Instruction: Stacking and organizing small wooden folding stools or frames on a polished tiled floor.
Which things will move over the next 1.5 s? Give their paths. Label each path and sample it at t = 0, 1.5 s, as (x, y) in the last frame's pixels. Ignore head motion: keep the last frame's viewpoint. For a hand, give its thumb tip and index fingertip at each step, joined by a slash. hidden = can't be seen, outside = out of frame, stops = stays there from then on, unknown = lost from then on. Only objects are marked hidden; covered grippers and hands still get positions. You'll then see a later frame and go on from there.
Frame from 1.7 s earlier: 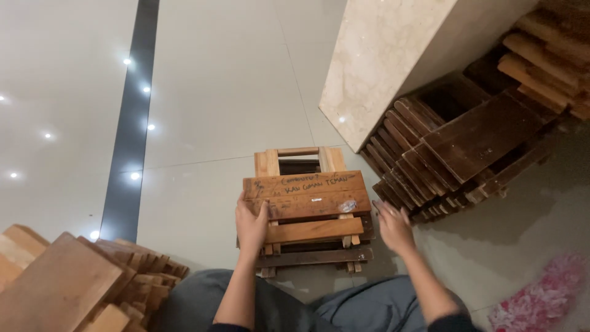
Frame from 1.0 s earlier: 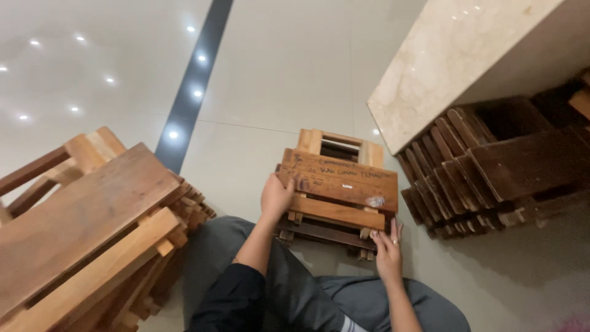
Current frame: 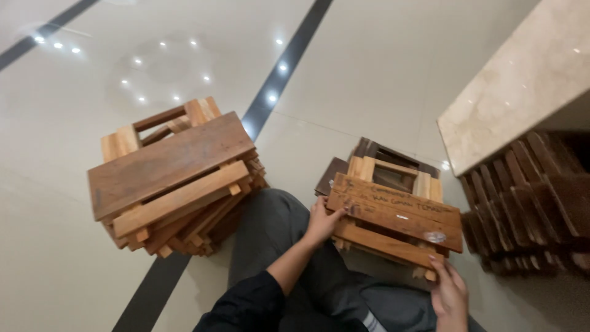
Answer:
light wooden folding stool with black writing: (395, 213) (386, 203)
left hand: (344, 209)/(330, 200) (320, 212)/(332, 210)
right hand: (437, 260)/(438, 258) (457, 281)/(435, 251)

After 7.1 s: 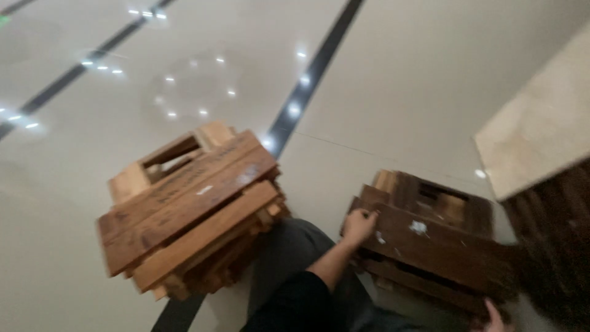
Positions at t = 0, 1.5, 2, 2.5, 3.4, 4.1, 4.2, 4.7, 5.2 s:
dark brown folding stool with white sticker marks: (435, 247) (454, 248) hidden hidden outside outside outside outside outside
left hand: (378, 212)/(369, 214) (376, 194)/(379, 217) (373, 202)/(358, 196) (381, 222)/(367, 203) (393, 224)/(378, 200) (392, 222)/(378, 199) (392, 223)/(378, 200) (394, 225)/(378, 203) (387, 215)/(356, 195)
right hand: (477, 308)/(502, 330) (482, 291)/(476, 284) unknown

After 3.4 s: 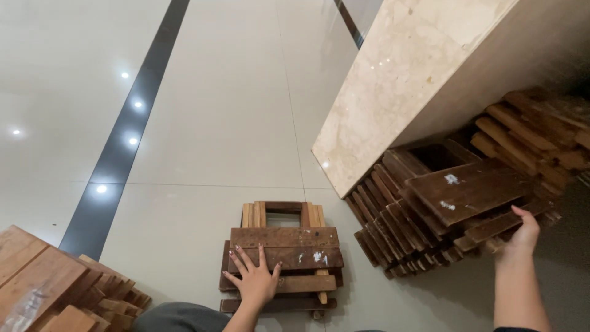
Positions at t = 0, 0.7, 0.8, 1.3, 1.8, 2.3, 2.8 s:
dark brown folding stool with white sticker marks: (470, 189) (472, 200) (471, 200) (474, 199) (482, 204) (483, 196) (483, 196)
two-tone wooden folding stool with white flower doodle: (285, 249) (285, 249) (285, 249) (285, 249) (285, 249) (304, 256) (297, 250)
left hand: (279, 266)/(259, 245) (278, 264)/(259, 243) (278, 265)/(258, 244) (281, 266)/(260, 247) (271, 258)/(235, 247) (252, 254)/(225, 251) (245, 250)/(228, 254)
right hand: (513, 208)/(509, 204) (512, 215)/(522, 233) (512, 216)/(525, 236) (490, 211)/(522, 217) (505, 225)/(532, 231) (352, 287)/(367, 278) (328, 281)/(339, 271)

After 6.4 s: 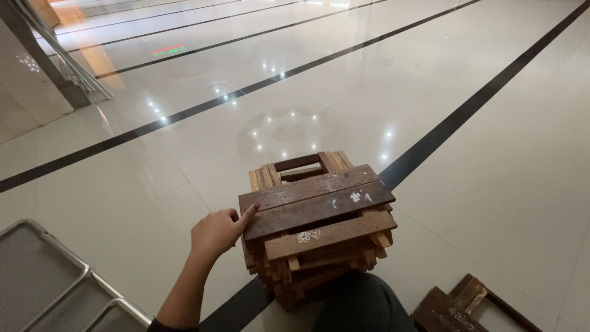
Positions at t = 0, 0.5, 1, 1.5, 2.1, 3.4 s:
two-tone wooden folding stool with white flower doodle: (316, 203) (318, 234) stops
dark brown folding stool with white writing: (466, 314) (466, 314) (466, 314) outside outside outside
left hand: (255, 209)/(238, 231) (333, 313)/(322, 291) outside outside/(417, 316) (430, 319)/(402, 307) (438, 321)/(415, 312)

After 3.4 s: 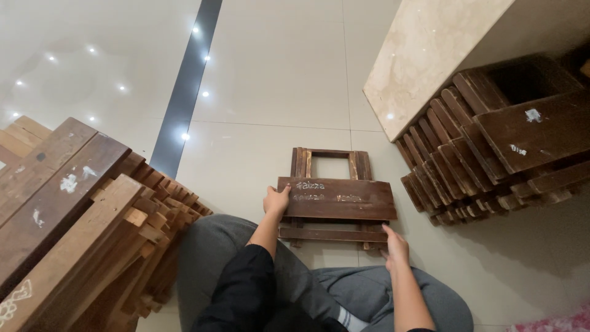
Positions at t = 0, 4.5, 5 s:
dark brown folding stool with white writing: (336, 198) outside outside
right hand: (385, 225)/(383, 227) outside outside

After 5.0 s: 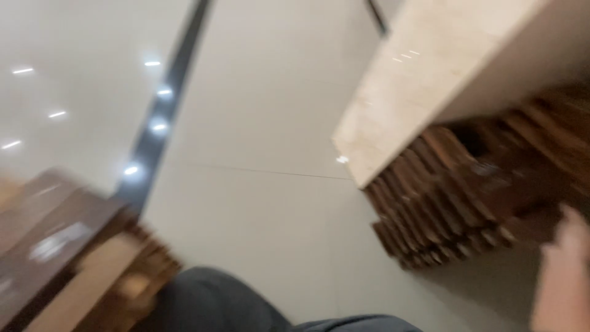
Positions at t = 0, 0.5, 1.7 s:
two-tone wooden folding stool with white flower doodle: (51, 244) (51, 244) (107, 243)
right hand: (545, 193)/(555, 209) (420, 191)/(438, 182) (139, 230)/(125, 237)

